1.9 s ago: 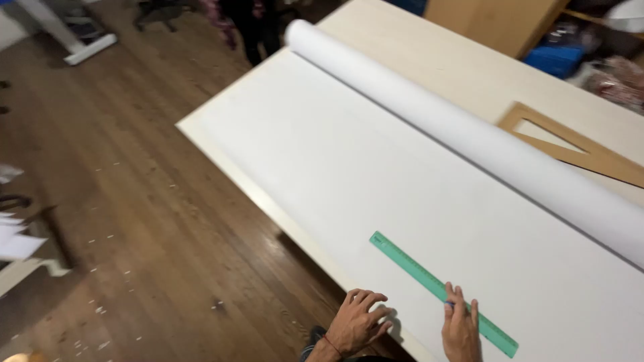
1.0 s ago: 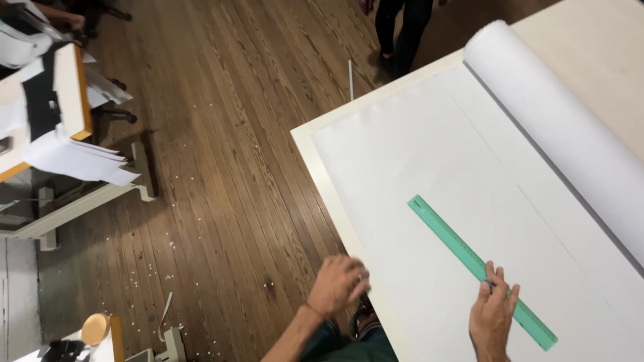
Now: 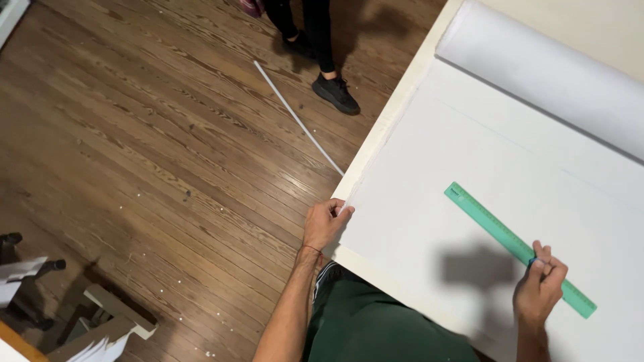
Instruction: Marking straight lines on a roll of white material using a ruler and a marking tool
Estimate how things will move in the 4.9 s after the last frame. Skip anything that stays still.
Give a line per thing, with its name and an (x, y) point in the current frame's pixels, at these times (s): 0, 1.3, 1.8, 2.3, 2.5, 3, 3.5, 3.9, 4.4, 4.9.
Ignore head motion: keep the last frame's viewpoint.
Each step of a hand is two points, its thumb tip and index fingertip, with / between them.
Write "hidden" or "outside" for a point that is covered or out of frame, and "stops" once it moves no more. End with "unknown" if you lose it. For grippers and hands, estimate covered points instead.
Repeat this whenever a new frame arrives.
green plastic ruler: (519, 249) (517, 248) (515, 247) (523, 255) (555, 301) outside outside outside outside outside
blue tailor's chalk: (532, 261) (531, 258) (532, 260) (527, 279) (561, 324) outside outside outside outside outside
roll of white material: (543, 181) (547, 195) (553, 203) (577, 212) outside stops
left hand: (352, 208)/(346, 215) (385, 242)/(382, 236) (397, 252)/(408, 253) (385, 259)/(374, 246) (461, 316)/(462, 299) outside outside outside outside outside
right hand: (542, 262)/(543, 259) (539, 260)/(540, 259) (538, 258)/(537, 257) (522, 275)/(523, 272) (556, 322)/(554, 314) outside outside outside outside outside

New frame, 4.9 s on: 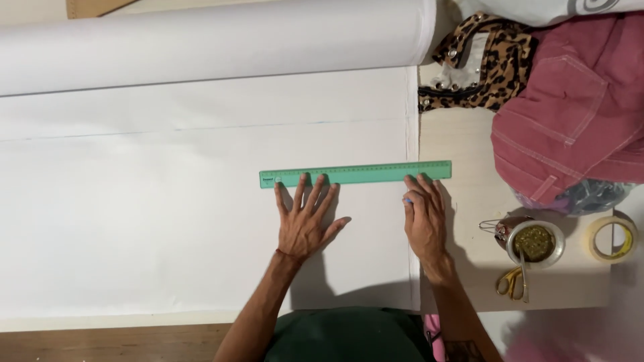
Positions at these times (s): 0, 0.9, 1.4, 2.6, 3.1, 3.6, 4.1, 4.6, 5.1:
green plastic ruler: (355, 174) (376, 173) (365, 173) (353, 173) (354, 172) (351, 173) (347, 175) (339, 175) (339, 176)
blue tailor's chalk: (409, 200) (415, 199) (416, 197) (420, 195) (422, 195) (420, 173) (343, 159) (332, 161) (334, 158)
left hand: (348, 220)/(338, 186) (350, 218)/(342, 184) (340, 215)/(331, 184) (324, 217)/(318, 185) (324, 216)/(318, 185) (322, 217)/(316, 186) (320, 216)/(316, 185) stops
right hand: (404, 199)/(404, 197) (411, 196)/(412, 195) (412, 197)/(413, 195) (417, 193)/(416, 191) (418, 192)/(418, 191) (414, 174)/(420, 167) (339, 163)/(340, 155) (334, 162)/(334, 160) (334, 158)/(335, 156)

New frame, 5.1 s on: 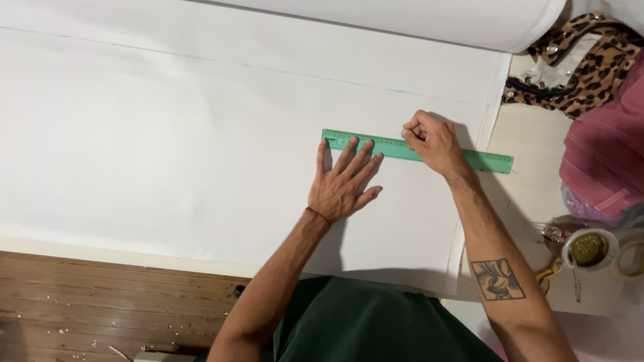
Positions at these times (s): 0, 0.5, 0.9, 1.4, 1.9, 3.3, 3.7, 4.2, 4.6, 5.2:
green plastic ruler: (417, 151) (416, 150) (415, 153) (409, 155) (409, 156) (416, 163) (423, 163) (402, 164) (289, 158) (267, 158)
blue tailor's chalk: (404, 133) (401, 133) (367, 119) hidden hidden (393, 222) (419, 248) (418, 240) (360, 213) (315, 208)
left hand: (382, 188)/(382, 155) (382, 188)/(382, 155) (381, 190)/(381, 157) (378, 190)/(379, 157) (378, 191)/(378, 159) (377, 198)/(379, 162) (378, 196)/(395, 173) (383, 202)/(379, 168) (278, 195)/(270, 165) (259, 194)/(249, 160)
right hand: (404, 133)/(405, 130) (402, 136)/(403, 134) (365, 121)/(366, 115) (333, 128)/(333, 125) (332, 124)/(332, 120) (395, 226)/(395, 223) (419, 253)/(415, 245) (419, 244)/(416, 244) (362, 218)/(360, 218) (314, 212)/(315, 212)

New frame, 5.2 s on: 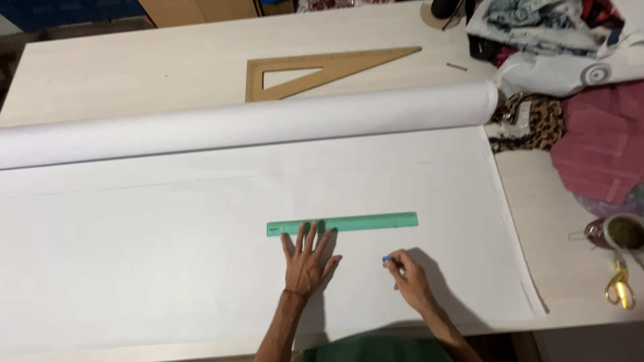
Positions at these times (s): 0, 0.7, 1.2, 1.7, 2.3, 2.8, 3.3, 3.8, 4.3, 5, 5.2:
green plastic ruler: (342, 224) (341, 223) (342, 214) (341, 207) (341, 207) (339, 205) (332, 206) (330, 206) stops
blue tailor's chalk: (386, 259) (392, 247) (390, 233) (389, 226) (389, 224) (339, 200) (324, 200) (324, 197) (316, 186) (267, 204) (264, 201)
left hand: (340, 256)/(330, 228) (349, 255)/(342, 230) (350, 248)/(343, 222) (339, 240)/(329, 212) (338, 239)/(328, 214) (335, 237)/(327, 212) (332, 236)/(323, 212) stops
right hand: (387, 262)/(387, 265) (389, 248)/(389, 245) (388, 235)/(389, 233) (386, 228)/(387, 226) (387, 226)/(388, 224) (339, 202)/(340, 200) (327, 203)/(325, 201) (326, 201)/(324, 198) (315, 190)/(315, 185) (270, 207)/(267, 203) (266, 205)/(265, 201)

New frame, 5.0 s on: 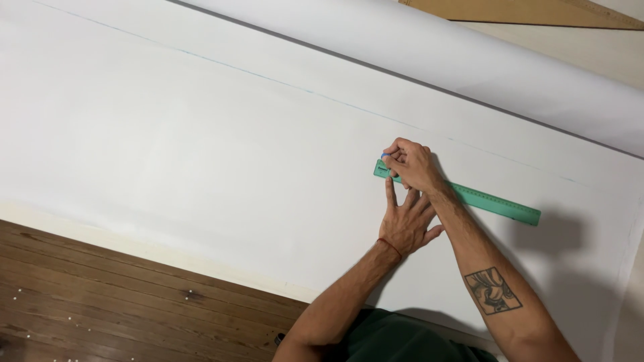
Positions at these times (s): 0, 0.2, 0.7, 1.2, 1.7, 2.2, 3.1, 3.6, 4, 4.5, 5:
green plastic ruler: (457, 193) (457, 192) (456, 193) (461, 194) (469, 195) (390, 180) (330, 152) stops
blue tailor's chalk: (385, 157) (384, 152) (384, 153) (407, 129) (443, 209) (475, 277) (381, 193) (382, 193) (467, 222) (512, 265) (386, 188)
left hand: (444, 224)/(444, 193) (444, 223)/(444, 190) (444, 224)/(445, 189) (450, 226)/(445, 194) (452, 229)/(451, 193) (373, 214)/(372, 180) (314, 188)/(315, 153) stops
right hand: (389, 162)/(384, 156) (387, 158)/(384, 152) (386, 159)/(383, 153) (408, 135)/(408, 121) outside (475, 281)/(467, 270) (378, 194)/(381, 191) (379, 192)/(381, 189) (473, 232)/(466, 224) (514, 276)/(513, 264) (382, 187)/(385, 186)

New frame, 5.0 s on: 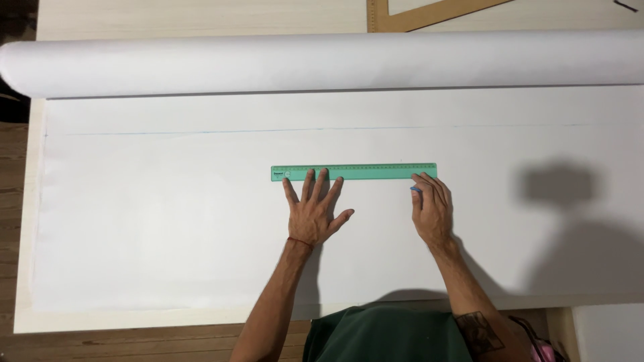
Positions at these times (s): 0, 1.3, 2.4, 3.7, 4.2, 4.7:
blue tailor's chalk: (416, 189) (340, 160) (335, 141) hidden hidden (327, 147)
right hand: (412, 189)/(414, 188) (342, 164)/(339, 159) (338, 144)/(335, 137) (280, 162)/(281, 156) (278, 165)/(282, 160) (328, 147)/(328, 134)

